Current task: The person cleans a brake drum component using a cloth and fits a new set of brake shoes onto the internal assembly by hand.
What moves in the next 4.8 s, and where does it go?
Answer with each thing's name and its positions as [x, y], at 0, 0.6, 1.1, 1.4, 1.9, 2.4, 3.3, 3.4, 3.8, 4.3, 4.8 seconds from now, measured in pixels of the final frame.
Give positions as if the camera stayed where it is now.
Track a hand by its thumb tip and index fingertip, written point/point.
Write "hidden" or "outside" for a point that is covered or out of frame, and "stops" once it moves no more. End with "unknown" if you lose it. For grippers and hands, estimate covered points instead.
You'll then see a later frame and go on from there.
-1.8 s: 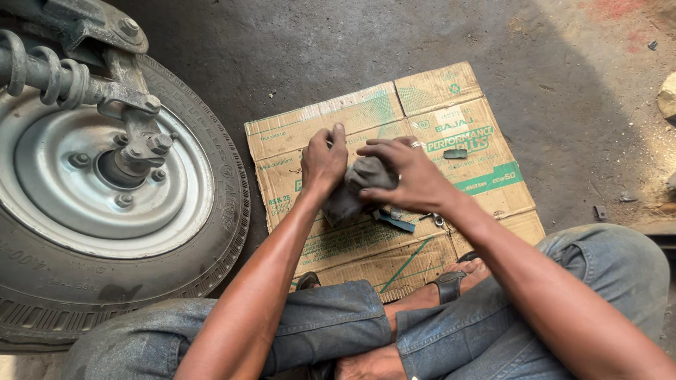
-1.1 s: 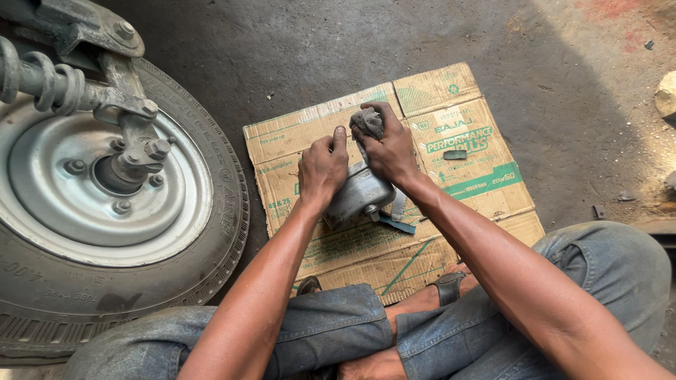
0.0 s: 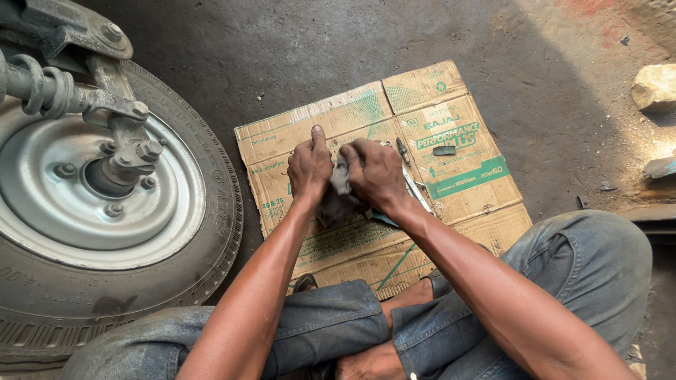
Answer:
round metal drum housing: [340, 203] [347, 194] [351, 192] [345, 201] [350, 193] stops
grey cloth rag: [340, 182] [358, 150] [372, 149] [334, 175] [350, 161] [349, 184] [375, 176] [388, 170] [435, 200] stops
dark blue sandpaper strip: [384, 220] [384, 220] [384, 220] [384, 220] [384, 220] [384, 220] [384, 220] [384, 220] [375, 219] [393, 181] [382, 149]
left hand: [315, 125]/[329, 161] [322, 129]/[332, 157] [329, 131]/[329, 162] [326, 130]/[329, 157] [327, 133]/[328, 162] [330, 136]/[328, 158] [329, 137]/[326, 156] [327, 133]/[326, 161] [351, 140]/[337, 172] [337, 142]/[339, 157] [341, 141]/[339, 168]
right hand: [345, 147]/[346, 149] [360, 133]/[354, 119] [390, 117]/[377, 126] [340, 165]/[344, 150] [368, 134]/[356, 133] [368, 162]/[359, 147] [394, 143]/[376, 128] [412, 135]/[393, 120] [389, 212]/[394, 200] [392, 188]/[392, 183] [390, 147]/[384, 146]

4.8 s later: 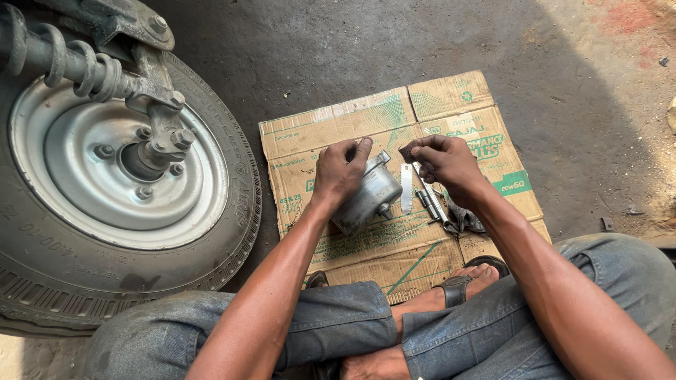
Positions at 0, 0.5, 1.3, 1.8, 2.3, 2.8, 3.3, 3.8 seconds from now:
dark blue sandpaper strip: [409, 152] [382, 157] hidden hidden hidden [390, 155] [396, 162] [395, 165]
left hand: [368, 140]/[363, 167] [368, 140]/[363, 164] [359, 134]/[357, 169] [358, 135]/[371, 154] [369, 138]/[357, 171] [384, 148]/[371, 175] [389, 160]/[372, 175] [392, 162]/[376, 174]
right hand: [416, 150]/[410, 149] [389, 162]/[384, 151] [382, 166]/[376, 157] [387, 159]/[380, 152] [385, 160]/[374, 154] [396, 159]/[397, 154] [397, 168]/[396, 160] [397, 167]/[397, 163]

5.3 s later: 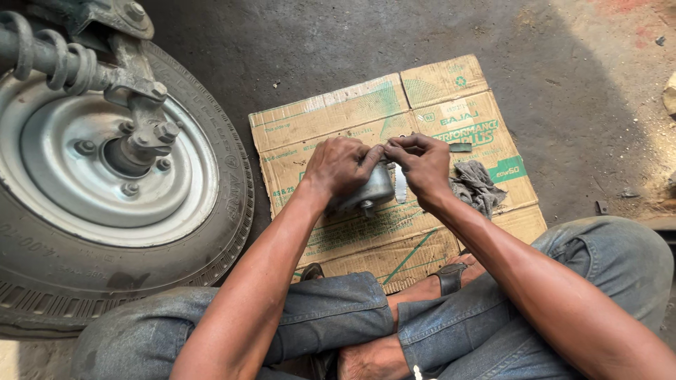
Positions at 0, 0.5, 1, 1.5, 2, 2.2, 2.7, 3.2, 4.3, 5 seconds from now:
right hand: [387, 147]/[389, 142] [388, 144]/[401, 157] [390, 144]/[399, 163] [387, 141]/[393, 159] [387, 139]/[394, 156] [388, 146]/[397, 164] [385, 142]/[394, 158] [379, 133]/[389, 149] [386, 146]/[393, 152] [384, 147]/[393, 154]

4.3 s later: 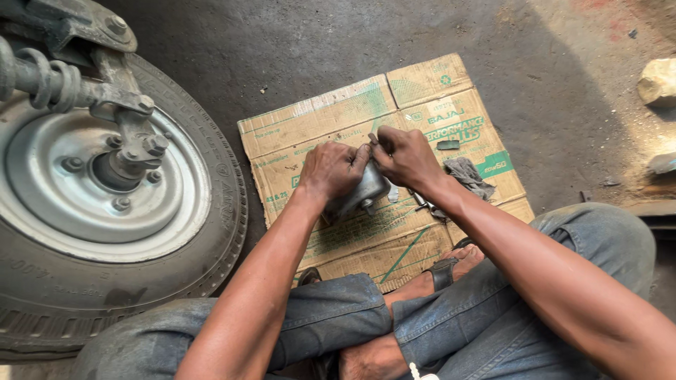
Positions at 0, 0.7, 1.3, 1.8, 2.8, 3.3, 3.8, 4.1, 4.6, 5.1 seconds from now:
dark blue sandpaper strip: [373, 139] [377, 146] [384, 141] [391, 137] [376, 144] [374, 132] [375, 142] [390, 139] [389, 151] [381, 154]
left hand: [370, 149]/[356, 168] [370, 146]/[356, 166] [367, 147]/[353, 170] [368, 146]/[354, 171] [369, 146]/[355, 171] [369, 147]/[354, 171] [368, 143]/[354, 168] [365, 145]/[351, 174] [371, 157]/[350, 173] [375, 170]/[364, 160]
right hand: [377, 146]/[384, 152] [375, 148]/[384, 154] [378, 150]/[384, 158] [388, 143]/[398, 154] [379, 146]/[384, 155] [376, 141]/[383, 153] [378, 145]/[383, 152] [389, 145]/[392, 145] [393, 145]/[386, 141] [379, 155]/[378, 148]

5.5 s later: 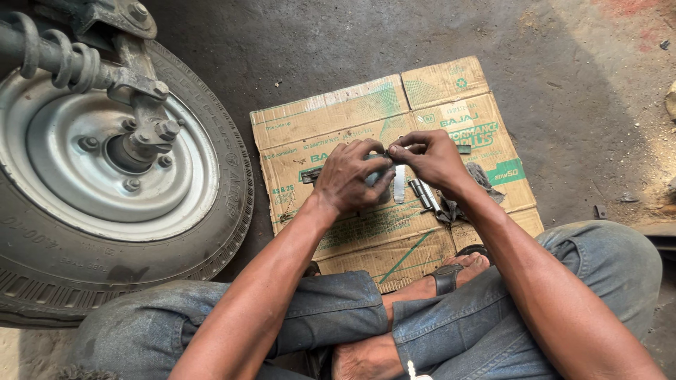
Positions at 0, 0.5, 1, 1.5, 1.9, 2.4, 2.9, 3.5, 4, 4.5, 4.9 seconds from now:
dark blue sandpaper strip: [389, 155] [377, 157] [403, 154] [406, 157] [416, 153] hidden hidden hidden hidden hidden hidden
left hand: [389, 177]/[387, 169] [390, 185]/[387, 169] [389, 174]/[373, 156] [392, 178]/[373, 164] [390, 178]/[370, 166] [390, 178]/[376, 162] [391, 177]/[374, 166] [394, 179]/[379, 165] [394, 182]/[382, 161] [394, 180]/[375, 167] [394, 181]/[381, 163]
right hand: [392, 153]/[393, 149] [387, 148]/[392, 147] [385, 145]/[390, 147] [387, 146]/[394, 148] [397, 142]/[400, 148] [389, 147]/[397, 150] [390, 138]/[399, 141] [388, 142]/[397, 145] [390, 149]/[400, 152] [393, 154]/[405, 156] [390, 145]/[401, 149]

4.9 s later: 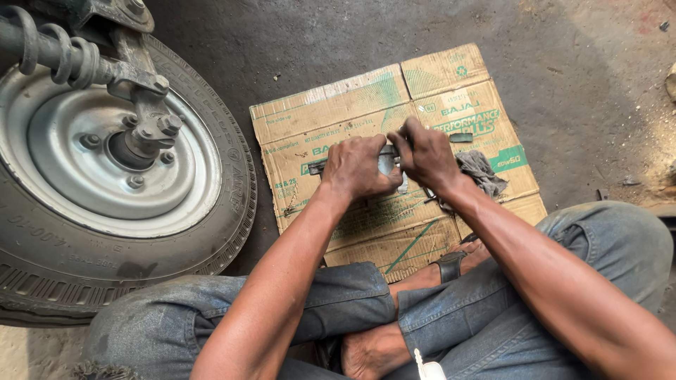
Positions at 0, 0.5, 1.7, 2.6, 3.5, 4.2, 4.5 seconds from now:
left hand: [396, 171]/[383, 153] [397, 171]/[385, 151] [402, 188]/[378, 134] [394, 182]/[378, 153] [362, 129]/[370, 133] [355, 131]/[362, 136] [352, 130]/[357, 136]
right hand: [391, 134]/[402, 139] [392, 137]/[405, 141] [387, 145]/[385, 142] [378, 149]/[380, 143] [381, 140]/[383, 128] [373, 139]/[373, 133] [381, 163]/[369, 127]

